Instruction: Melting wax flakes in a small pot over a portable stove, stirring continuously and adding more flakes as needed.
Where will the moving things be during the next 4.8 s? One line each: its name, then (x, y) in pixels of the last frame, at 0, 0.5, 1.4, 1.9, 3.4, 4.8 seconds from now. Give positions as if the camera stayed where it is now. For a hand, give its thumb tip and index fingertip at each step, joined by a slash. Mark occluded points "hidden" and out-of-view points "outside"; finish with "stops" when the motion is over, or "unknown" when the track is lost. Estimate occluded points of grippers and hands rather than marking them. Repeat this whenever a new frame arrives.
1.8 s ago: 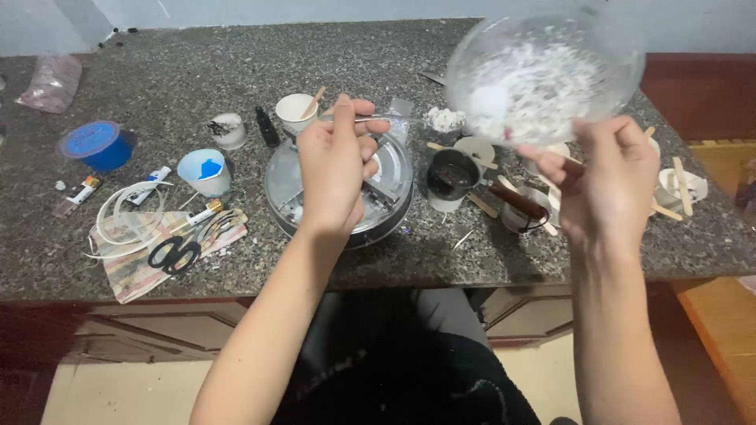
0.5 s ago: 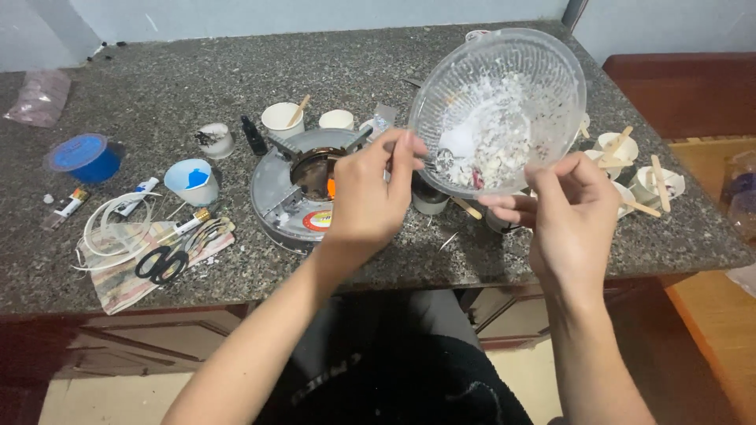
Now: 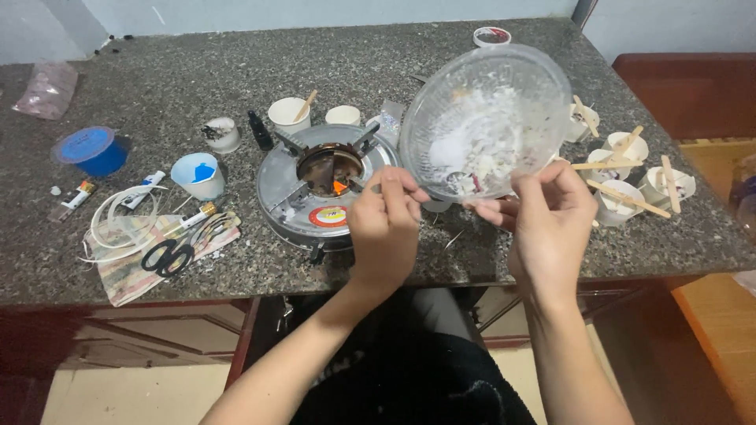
clear plastic bowl of wax flakes: (486, 124) (498, 127) (577, 68) (461, 85) (438, 91) (434, 89)
metal spoon: (425, 199) (444, 195) (446, 177) (446, 171) (438, 167) (448, 176)
left hand: (389, 174)/(418, 201) (408, 172)/(432, 184) (439, 167)/(445, 167) (466, 187)/(459, 188) (454, 183)/(450, 188) (446, 169)/(444, 179)
right hand: (514, 173)/(533, 198) (525, 175)/(542, 207) (589, 117)/(597, 132) (494, 84)/(498, 70) (499, 85)/(481, 77) (490, 174)/(514, 180)

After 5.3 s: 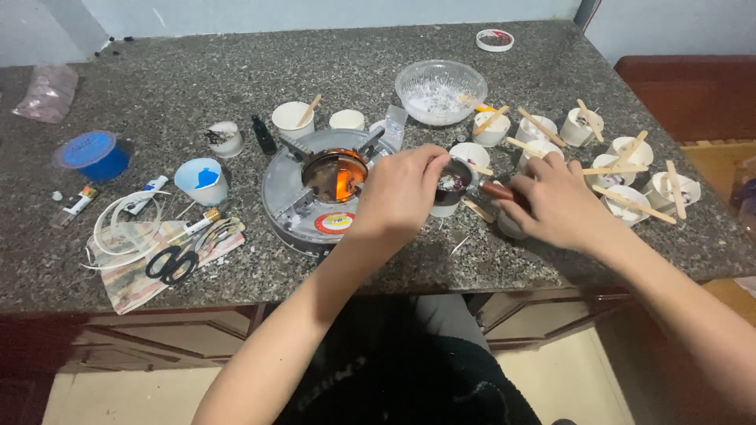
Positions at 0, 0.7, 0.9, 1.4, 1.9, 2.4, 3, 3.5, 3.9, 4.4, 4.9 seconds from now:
metal spoon: (443, 177) (330, 119) (308, 134) (313, 157) (310, 160) (309, 161) (300, 154) (299, 143) (306, 165) (303, 163) (299, 158)
small metal pot with wooden handle: (455, 181) (392, 149) (357, 153) (342, 164) (343, 161) (341, 164) (343, 162) (342, 153) stops
left hand: (443, 155)/(443, 161) (298, 93)/(328, 106) (280, 111)/(307, 128) (303, 141)/(318, 153) (299, 142)/(314, 158) (306, 137)/(317, 153) (279, 140)/(298, 154) (266, 125)/(291, 138) (270, 145)/(293, 157) (262, 150)/(287, 155) (259, 144)/(287, 152)
right hand: (501, 204)/(516, 197) (451, 173)/(466, 187) (414, 181)/(420, 172) (379, 203)/(389, 195) (383, 204)/(398, 200) (382, 205)/(397, 200) (381, 203)/(393, 201) (380, 196)/(393, 192) stops

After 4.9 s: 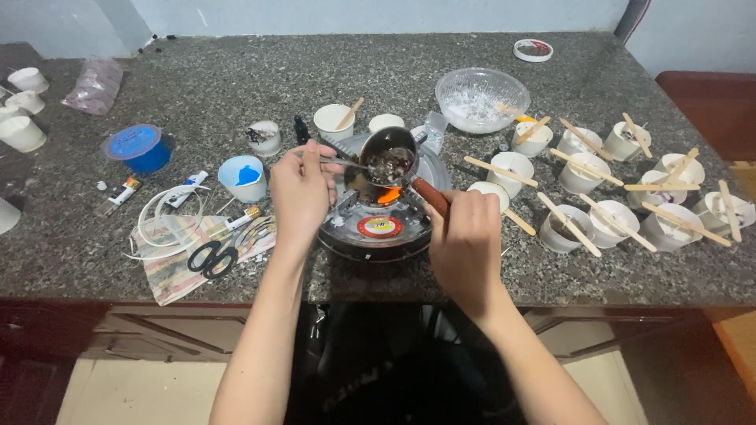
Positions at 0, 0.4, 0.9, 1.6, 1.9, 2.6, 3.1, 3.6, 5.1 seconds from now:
left hand: (307, 146)/(333, 155) (312, 142)/(336, 157) (316, 139)/(340, 153) (325, 141)/(346, 157) (326, 138)/(347, 156) (331, 147)/(350, 164) (335, 146)/(354, 163) (335, 146)/(349, 152) (308, 131)/(333, 139)

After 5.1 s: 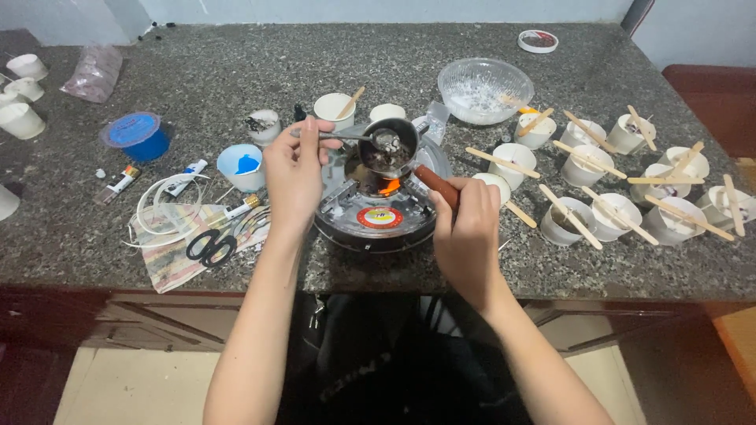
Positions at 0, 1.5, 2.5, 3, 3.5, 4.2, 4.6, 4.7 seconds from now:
metal spoon: (346, 137) (349, 149) (360, 153) (357, 154) (361, 156) (367, 157) (362, 154) (368, 158)
left hand: (306, 118)/(332, 126) (328, 126)/(348, 147) (346, 131)/(362, 151) (340, 131)/(358, 151) (348, 131)/(363, 154) (355, 135)/(368, 153) (354, 135)/(362, 153) (360, 135)/(371, 153)

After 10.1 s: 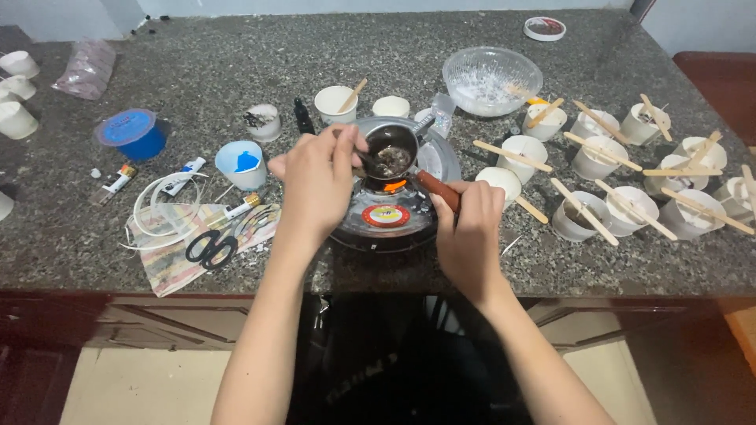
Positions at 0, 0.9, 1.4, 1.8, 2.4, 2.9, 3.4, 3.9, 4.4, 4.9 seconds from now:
metal spoon: (364, 156) (342, 145) (339, 129) (348, 141) (350, 133) (346, 145) (344, 129) (352, 144) (350, 131) (345, 141)
small metal pot with wooden handle: (392, 155) (392, 141) (391, 147) (393, 147) (394, 147) (396, 144) (393, 147) (392, 147) (395, 147) (386, 139)
left hand: (349, 128)/(363, 152) (306, 122)/(336, 143) (287, 111)/(328, 122) (320, 112)/(342, 138) (302, 110)/(339, 125) (315, 117)/(345, 144) (307, 105)/(342, 125) (322, 124)/(349, 137) (328, 112)/(350, 127) (310, 120)/(340, 132)

